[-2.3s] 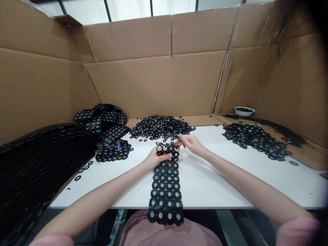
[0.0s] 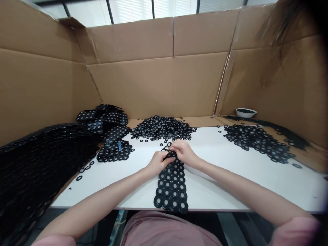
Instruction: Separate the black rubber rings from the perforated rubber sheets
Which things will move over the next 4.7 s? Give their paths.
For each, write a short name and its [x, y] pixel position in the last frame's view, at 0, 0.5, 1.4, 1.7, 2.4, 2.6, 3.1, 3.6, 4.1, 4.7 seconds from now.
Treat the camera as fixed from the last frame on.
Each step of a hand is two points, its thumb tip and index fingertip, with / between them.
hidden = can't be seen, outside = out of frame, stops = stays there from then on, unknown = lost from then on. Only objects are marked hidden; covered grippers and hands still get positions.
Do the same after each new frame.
black perforated rubber sheet: [171, 182] [166, 176] [163, 172] [163, 172] [163, 170] [163, 170] [163, 171] [162, 169] [163, 171] [161, 163]
left hand: [176, 159]/[170, 165] [169, 156]/[170, 147] [169, 153]/[169, 149] [169, 154]/[170, 149] [165, 153]/[167, 145] [167, 153]/[166, 151] [168, 153]/[167, 152] [167, 151]/[167, 150] [170, 152]/[171, 150] [163, 146]/[162, 141]
right hand: [174, 148]/[170, 154] [180, 120]/[177, 125] [165, 140]/[171, 147] [166, 139]/[172, 145] [165, 132]/[163, 132] [160, 150]/[158, 145] [186, 122]/[182, 125] [183, 132]/[181, 134] [165, 148]/[168, 150] [171, 123]/[168, 120]

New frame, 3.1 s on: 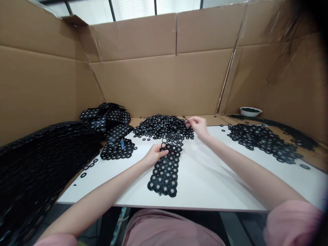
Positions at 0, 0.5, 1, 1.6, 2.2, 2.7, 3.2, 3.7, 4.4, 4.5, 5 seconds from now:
black perforated rubber sheet: [166, 169] [165, 168] [166, 170] [164, 161] [167, 163] [165, 161] [165, 158] [165, 159] [164, 155] [163, 157] [165, 158]
left hand: [171, 151]/[170, 150] [171, 150]/[170, 149] [174, 151]/[174, 149] [166, 144]/[166, 140] [172, 151]/[171, 149] [171, 149]/[169, 148] [168, 146]/[166, 145] stops
right hand: [190, 120]/[186, 123] [186, 131]/[184, 132] [168, 146]/[171, 149] [174, 121]/[171, 118] [171, 140]/[180, 145] [168, 127]/[170, 132] [166, 123]/[166, 128] [178, 116]/[177, 122] [173, 120]/[175, 127] [185, 113]/[183, 122] [164, 136]/[163, 135]

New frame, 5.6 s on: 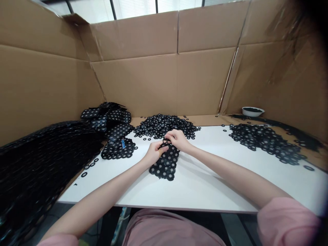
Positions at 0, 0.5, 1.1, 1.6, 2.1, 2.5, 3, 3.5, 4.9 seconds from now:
black perforated rubber sheet: [166, 161] [163, 158] [165, 161] [164, 160] [165, 159] [166, 158] [168, 152] [168, 157] [166, 157]
left hand: [170, 147]/[171, 145] [165, 144]/[165, 139] [171, 152]/[170, 149] [170, 151]/[169, 149] [170, 152]/[169, 149] [171, 149]/[171, 141] [169, 147]/[169, 144] [171, 148]/[172, 148] [170, 151]/[170, 144]
right hand: [165, 135]/[168, 142] [174, 129]/[173, 133] [170, 140]/[172, 145] [170, 141]/[177, 144] [169, 134]/[175, 140] [177, 123]/[177, 126] [168, 135]/[166, 131] [168, 137]/[167, 143] [169, 140]/[169, 140]

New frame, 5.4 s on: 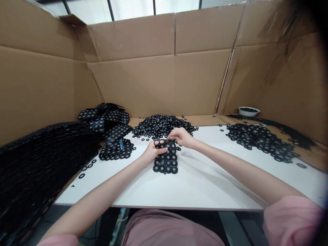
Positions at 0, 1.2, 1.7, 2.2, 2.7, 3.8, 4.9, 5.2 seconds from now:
black perforated rubber sheet: [166, 157] [169, 153] [170, 154] [167, 150] [165, 154] [167, 148] [168, 153] [167, 150]
left hand: [169, 150]/[168, 146] [168, 148]/[167, 146] [169, 148]/[169, 146] [165, 144]/[165, 141] [170, 150]/[166, 147] [168, 148]/[166, 148] stops
right hand: [171, 137]/[167, 141] [161, 144]/[161, 140] [167, 131]/[166, 138] [169, 142]/[167, 136] [166, 144]/[168, 141] [174, 130]/[174, 136] [162, 137]/[163, 144] [174, 124]/[172, 125]

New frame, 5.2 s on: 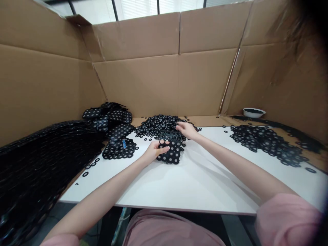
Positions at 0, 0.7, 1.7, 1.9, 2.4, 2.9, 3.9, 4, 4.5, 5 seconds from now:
black perforated rubber sheet: [170, 150] [170, 150] [171, 148] [171, 149] [171, 152] [171, 149] [166, 145] [166, 146] [166, 147] [168, 143]
right hand: [177, 124]/[175, 126] [172, 142]/[182, 145] [171, 134]/[170, 135] [165, 146]/[165, 142] [195, 121]/[188, 123] [167, 142]/[166, 137] [168, 142]/[167, 140] [168, 141]/[168, 142] [179, 122]/[176, 125] [167, 137]/[165, 136]

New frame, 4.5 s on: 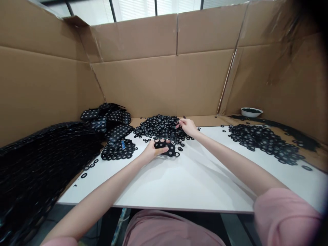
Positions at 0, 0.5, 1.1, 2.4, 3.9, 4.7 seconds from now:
left hand: [169, 149]/[169, 142] [168, 146]/[168, 143] [170, 147]/[171, 146] [165, 142]/[166, 138] [168, 145]/[168, 142] [169, 146]/[169, 144]
right hand: [178, 122]/[175, 125] [166, 137]/[164, 136] [168, 139]/[165, 143] [228, 121]/[231, 115] [167, 140]/[164, 138] [166, 141]/[167, 145]

